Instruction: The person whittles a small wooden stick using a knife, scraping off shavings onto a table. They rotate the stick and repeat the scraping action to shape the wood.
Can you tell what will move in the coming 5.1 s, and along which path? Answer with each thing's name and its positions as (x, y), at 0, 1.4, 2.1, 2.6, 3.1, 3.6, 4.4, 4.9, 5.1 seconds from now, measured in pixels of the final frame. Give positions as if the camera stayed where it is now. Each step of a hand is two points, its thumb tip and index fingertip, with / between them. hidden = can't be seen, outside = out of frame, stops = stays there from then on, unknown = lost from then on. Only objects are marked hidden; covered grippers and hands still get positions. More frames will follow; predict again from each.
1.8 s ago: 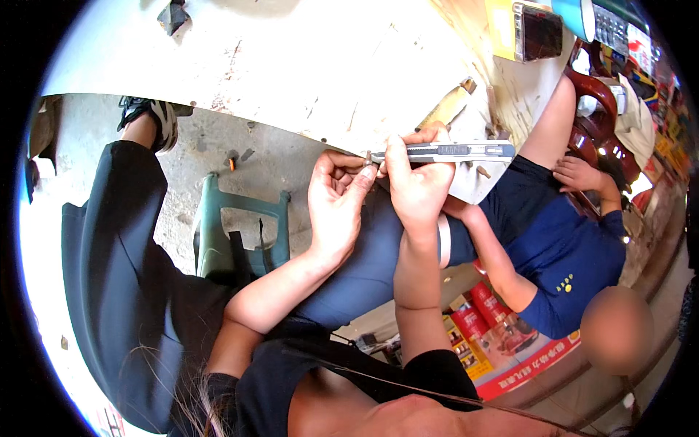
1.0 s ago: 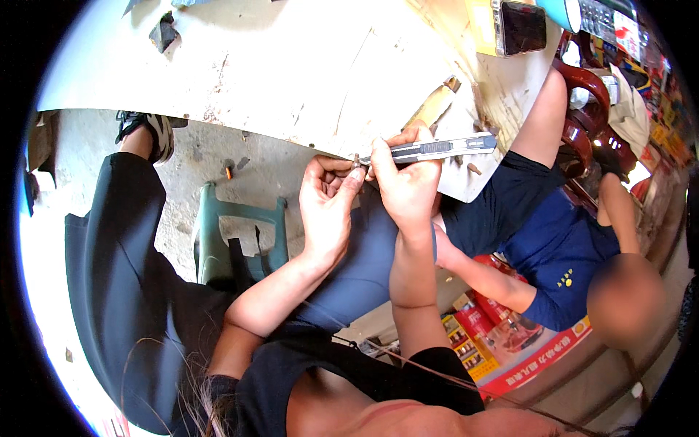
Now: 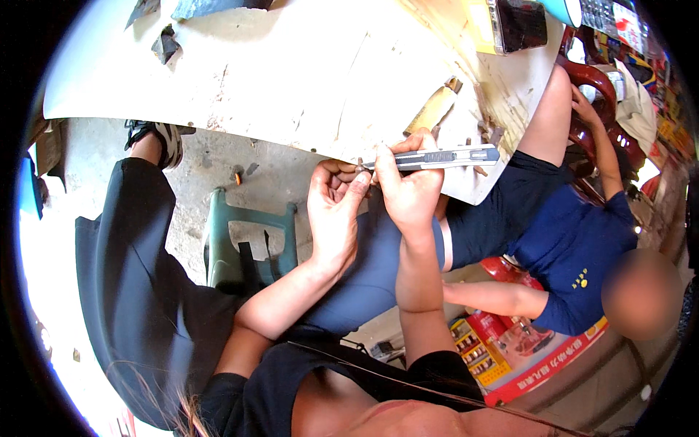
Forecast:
grey utility knife: (433, 158) (430, 158) (432, 155) (442, 180) (409, 201) (407, 206) stops
right hand: (383, 149)/(399, 158) (376, 150)/(395, 155) (379, 149)/(396, 154) (393, 159)/(406, 156) (377, 178)/(383, 169) (371, 175)/(385, 174) stops

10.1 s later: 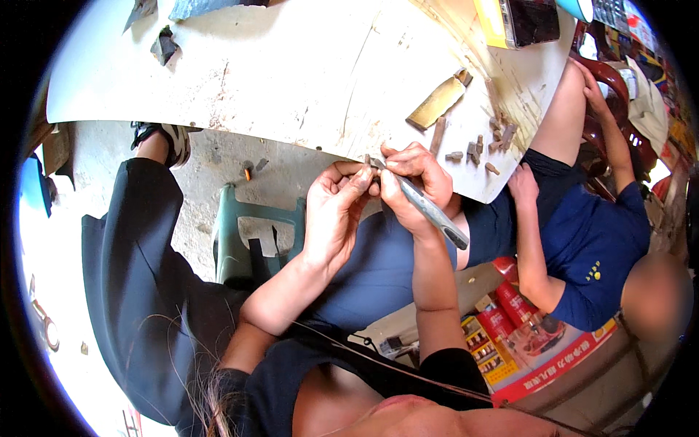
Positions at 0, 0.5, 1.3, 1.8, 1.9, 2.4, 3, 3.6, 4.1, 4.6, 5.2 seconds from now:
grey utility knife: (421, 202) (418, 203) (423, 203) (421, 202) (419, 203) (418, 204) (427, 186) (418, 251) (410, 390) outside outside
small wooden stick: (368, 161) (366, 162) (365, 162) (366, 160) (366, 160) (367, 161) (361, 156) (356, 176) (352, 408) outside outside
left hand: (364, 172)/(366, 170) (362, 172)/(365, 170) (361, 171)/(365, 171) (363, 172)/(365, 170) (362, 172)/(365, 170) (362, 171)/(366, 170) (357, 166)/(361, 163) (349, 183)/(352, 174) (330, 414)/(355, 400) outside outside
right hand: (383, 172)/(396, 171) (379, 173)/(393, 170) (380, 176)/(393, 172) (382, 173)/(395, 171) (380, 174)/(394, 171) (380, 173)/(393, 170) (388, 158)/(393, 154) (403, 219)/(401, 223) (401, 384)/(401, 380) outside outside

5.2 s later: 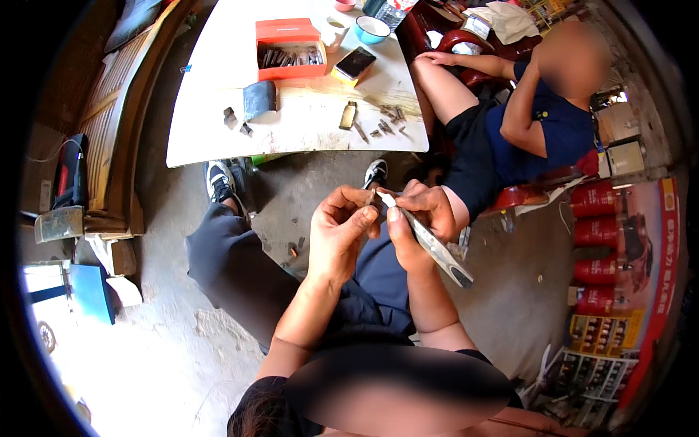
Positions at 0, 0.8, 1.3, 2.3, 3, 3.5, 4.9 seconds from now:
grey utility knife: (426, 238) (417, 242) (412, 249) (407, 239) (429, 247) (420, 247) (407, 246)
small wooden stick: (370, 199) (369, 197) (375, 198) (366, 191) (394, 200) (386, 201) (378, 200)
left hand: (372, 211)/(371, 203) (371, 207)/(370, 198) (372, 208)/(373, 199) (363, 205)/(363, 190) (389, 211)/(390, 198) (385, 214)/(380, 200) (380, 211)/(375, 199)
right hand: (392, 209)/(404, 206) (382, 210)/(395, 208) (385, 209)/(397, 211) (378, 204)/(391, 203) (401, 210)/(414, 209) (394, 213)/(406, 211) (386, 208)/(395, 207)

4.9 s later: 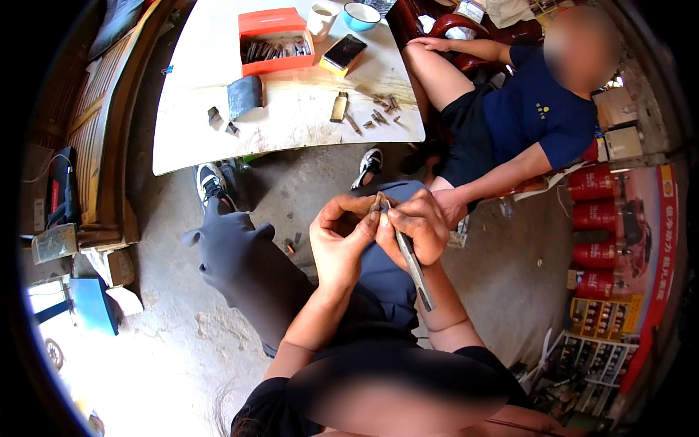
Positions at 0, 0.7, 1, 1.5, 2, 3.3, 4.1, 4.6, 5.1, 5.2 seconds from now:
left hand: (378, 217)/(372, 203) (378, 215)/(373, 202) (376, 213)/(372, 201) (364, 215)/(362, 204) (361, 211)/(362, 201) (360, 208)/(363, 195) (372, 214)/(369, 193) stops

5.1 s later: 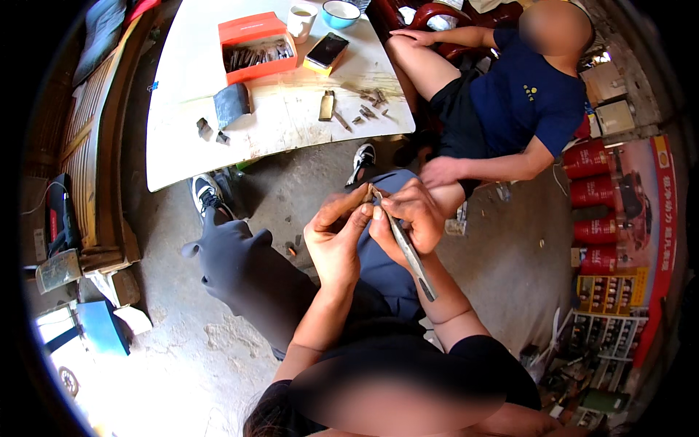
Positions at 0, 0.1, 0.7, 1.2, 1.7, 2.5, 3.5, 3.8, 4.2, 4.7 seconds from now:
left hand: (371, 209)/(363, 190) (370, 209)/(362, 190) (369, 209)/(361, 189) (367, 206)/(359, 187) (367, 205)/(360, 186) (368, 203)/(361, 183) (363, 204)/(356, 185) (363, 204)/(356, 184) (359, 203)/(355, 184) (356, 204)/(353, 186)

